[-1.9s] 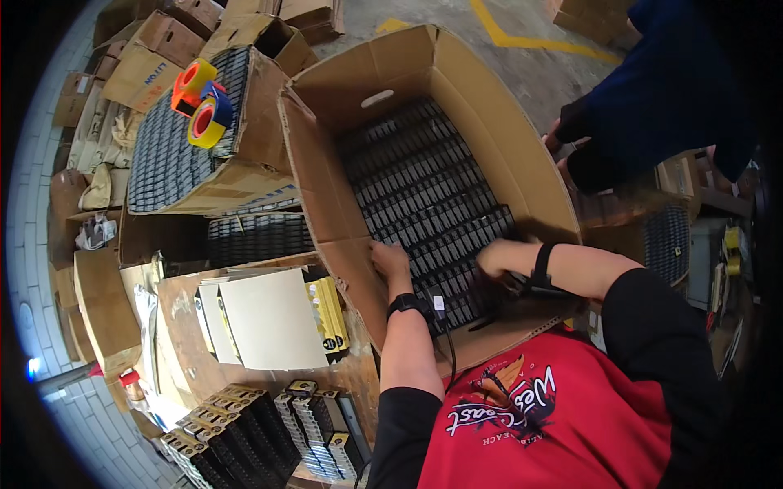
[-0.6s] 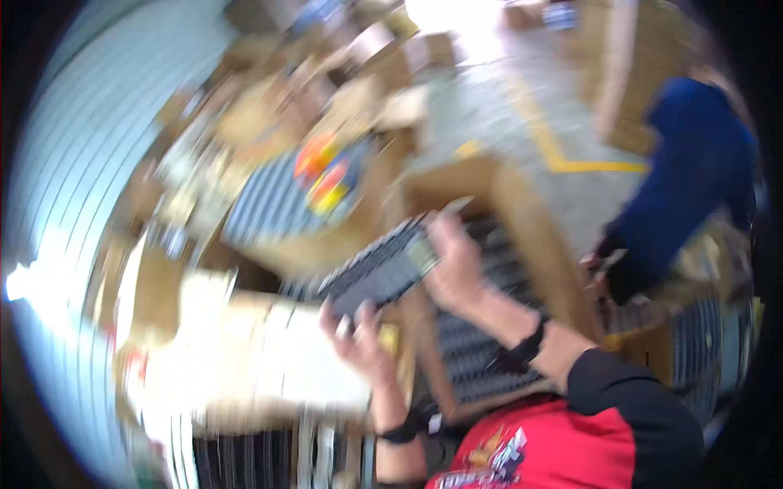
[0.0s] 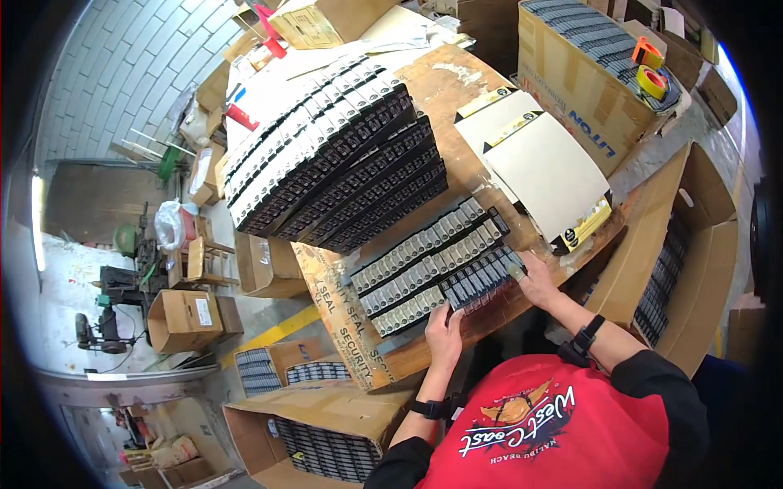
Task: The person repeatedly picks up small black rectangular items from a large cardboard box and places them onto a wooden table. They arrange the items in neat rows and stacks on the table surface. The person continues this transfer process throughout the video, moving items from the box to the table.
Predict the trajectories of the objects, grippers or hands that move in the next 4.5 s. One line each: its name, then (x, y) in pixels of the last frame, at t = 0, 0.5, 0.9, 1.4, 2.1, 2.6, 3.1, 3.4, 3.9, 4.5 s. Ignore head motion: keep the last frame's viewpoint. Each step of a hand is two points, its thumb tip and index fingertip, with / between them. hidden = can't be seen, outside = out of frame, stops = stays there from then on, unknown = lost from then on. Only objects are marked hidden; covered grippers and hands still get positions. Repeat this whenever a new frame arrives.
row of small black boxes: (481, 279) (468, 275) (466, 273) (462, 278) (326, 94) hidden hidden hidden hidden hidden
display tray filled with small black boxes: (425, 265) (425, 265) (425, 265) (427, 267) (263, 110) (279, 117) stops
flat cardboard tray sheet: (548, 178) (548, 178) (548, 178) (548, 178) (548, 178) (548, 178) (549, 168) (515, 179) (446, 307) (442, 283)
left hand: (459, 311)/(449, 301) (442, 282)/(434, 298) (473, 291)/(462, 259) (361, 307)/(356, 303) (160, 247)/(169, 228) (231, 270)/(239, 258) (376, 294)/(381, 290) (417, 280)/(427, 276) (387, 317)/(375, 305) (383, 289)/(379, 278)
right hand: (510, 268)/(511, 255) (491, 242)/(506, 243) (492, 258)/(502, 229) (489, 240)/(497, 239) (370, 37)/(373, 48) (518, 164)/(521, 148) (580, 232)/(579, 231) (469, 284)/(460, 277) (466, 260)/(455, 243) (457, 226)/(452, 219)

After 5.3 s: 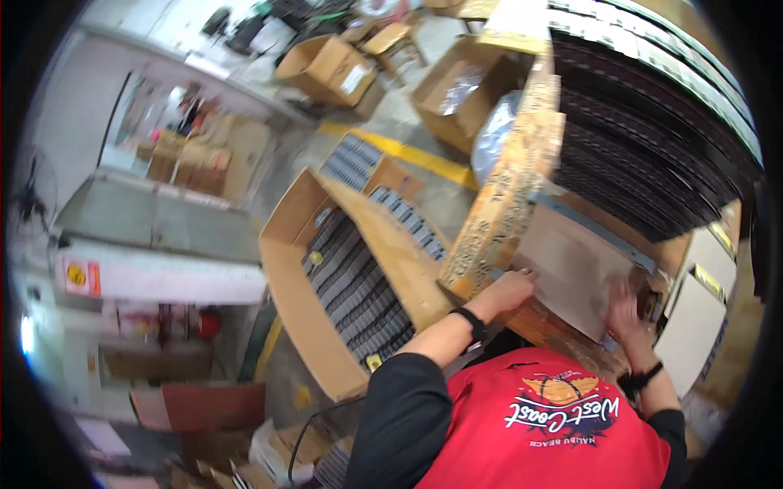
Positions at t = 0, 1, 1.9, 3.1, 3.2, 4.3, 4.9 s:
flat cardboard tray sheet: (573, 269) (592, 272) stops
row of small black boxes: hidden (333, 240) (326, 235) (564, 230) (560, 226) (577, 232) (567, 230)
small bunch of black boxes: hidden hidden hidden hidden hidden (611, 251) (540, 273)
left hand: (520, 296)/(526, 290) (333, 257)/(336, 254) (326, 250)/(317, 253) (528, 226)/(525, 217) (527, 221)/(524, 211) (551, 205)/(537, 189) (541, 251)/(543, 242)
right hand: (602, 307)/(609, 281) (346, 225)/(351, 225) (336, 218)/(344, 205) (585, 249)/(595, 247) (583, 246)/(593, 246) (610, 265)/(613, 257) (543, 293)/(556, 258)

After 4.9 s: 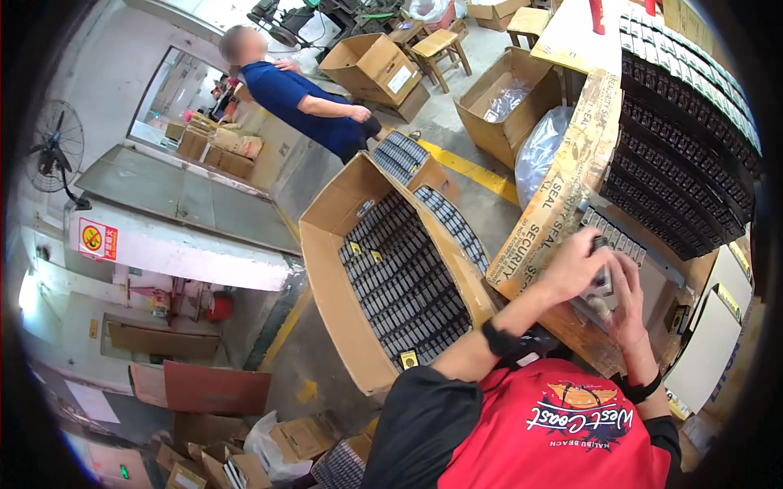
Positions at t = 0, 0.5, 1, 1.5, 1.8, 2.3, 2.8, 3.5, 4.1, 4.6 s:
small bunch of black boxes: (599, 271) (360, 247) hidden hidden hidden hidden hidden hidden hidden hidden
row of small black boxes: hidden hidden hidden hidden hidden (603, 469) outside (672, 321) (642, 273) (655, 272)
left hand: (603, 250)/(603, 243) (371, 238)/(365, 236) (366, 214)/(368, 210) (661, 246)/(674, 232) unknown
right hand: (600, 291)/(616, 256) (591, 355)/(595, 341) (587, 369)/(594, 362) (638, 463)/(647, 455) outside (593, 484)/(590, 484) outside (673, 358)/(691, 348) (659, 297)/(657, 300) (677, 409)/(681, 398)

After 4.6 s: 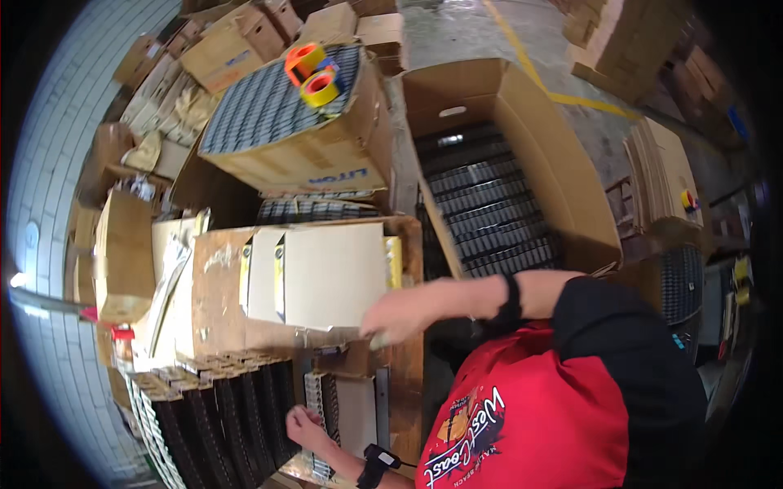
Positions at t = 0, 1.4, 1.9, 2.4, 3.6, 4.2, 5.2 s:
row of small black boxes: hidden (482, 189) (333, 370) (347, 447) (338, 447) (340, 461) (340, 461)
left hand: (298, 406)/(307, 407) (466, 193)/(453, 191) (327, 410)/(318, 400) (344, 462)/(344, 465) (339, 441)/(327, 456) outside outside
right hand: (382, 338)/(373, 332) (500, 181)/(505, 181) (359, 360)/(358, 335) (351, 431)/(350, 424) (351, 424)/(345, 415) (351, 408)/(343, 405) outside

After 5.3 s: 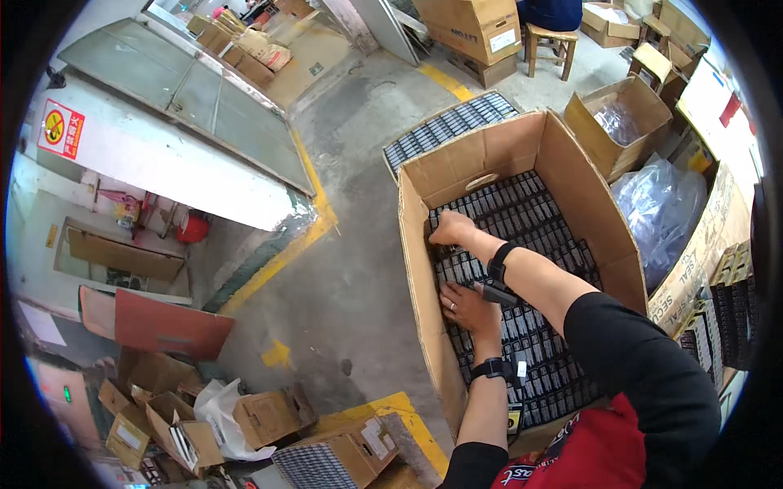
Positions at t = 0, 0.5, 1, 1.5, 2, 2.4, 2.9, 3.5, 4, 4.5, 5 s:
row of small black boxes: hidden (467, 266) (470, 253) (525, 177) (712, 394) (681, 379) (697, 383) stops
row of small black boxes: hidden hidden hidden hidden hidden hidden hidden (526, 263) (537, 260) (578, 215) (687, 372)
left hand: (475, 285)/(448, 284) (471, 286)/(443, 283) (467, 270)/(447, 269) (502, 205)/(477, 191) (705, 397)/(721, 374) (689, 368)/(683, 365) (692, 382)/(691, 369) (499, 271)/(498, 270) (523, 273)/(511, 271) (550, 249)/(517, 228) (687, 361)/(687, 342)
right hand: (434, 239)/(444, 229) (496, 255)/(506, 233) (494, 255)/(511, 243) (587, 188)/(610, 156) unknown

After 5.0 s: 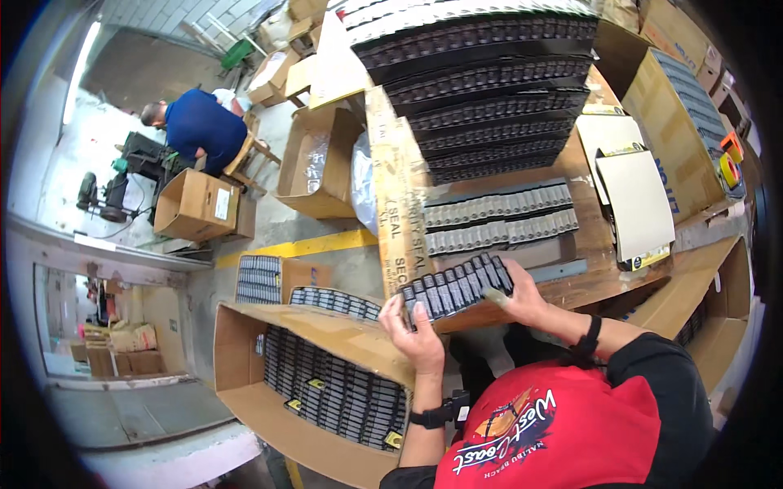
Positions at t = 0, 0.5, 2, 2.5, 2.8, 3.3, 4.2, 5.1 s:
row of small black boxes: (456, 289) (469, 273) (480, 261) stops
row of small black boxes: hidden hidden hidden hidden hidden (636, 356) (696, 242) (541, 254)
left hand: (417, 305)/(400, 298) (424, 268)/(423, 277) (306, 356)/(305, 352) (593, 189)/(578, 180) (701, 320)/(697, 316) (638, 353)/(632, 346) (684, 239)/(676, 217) (471, 232)/(457, 236)
right hand: (484, 294)/(493, 262) (501, 283)/(515, 266) (513, 356)/(514, 346) (719, 310)/(717, 310) (659, 358)/(656, 358) (638, 369)/(635, 372) (713, 265)/(714, 258) (571, 241)/(578, 245)

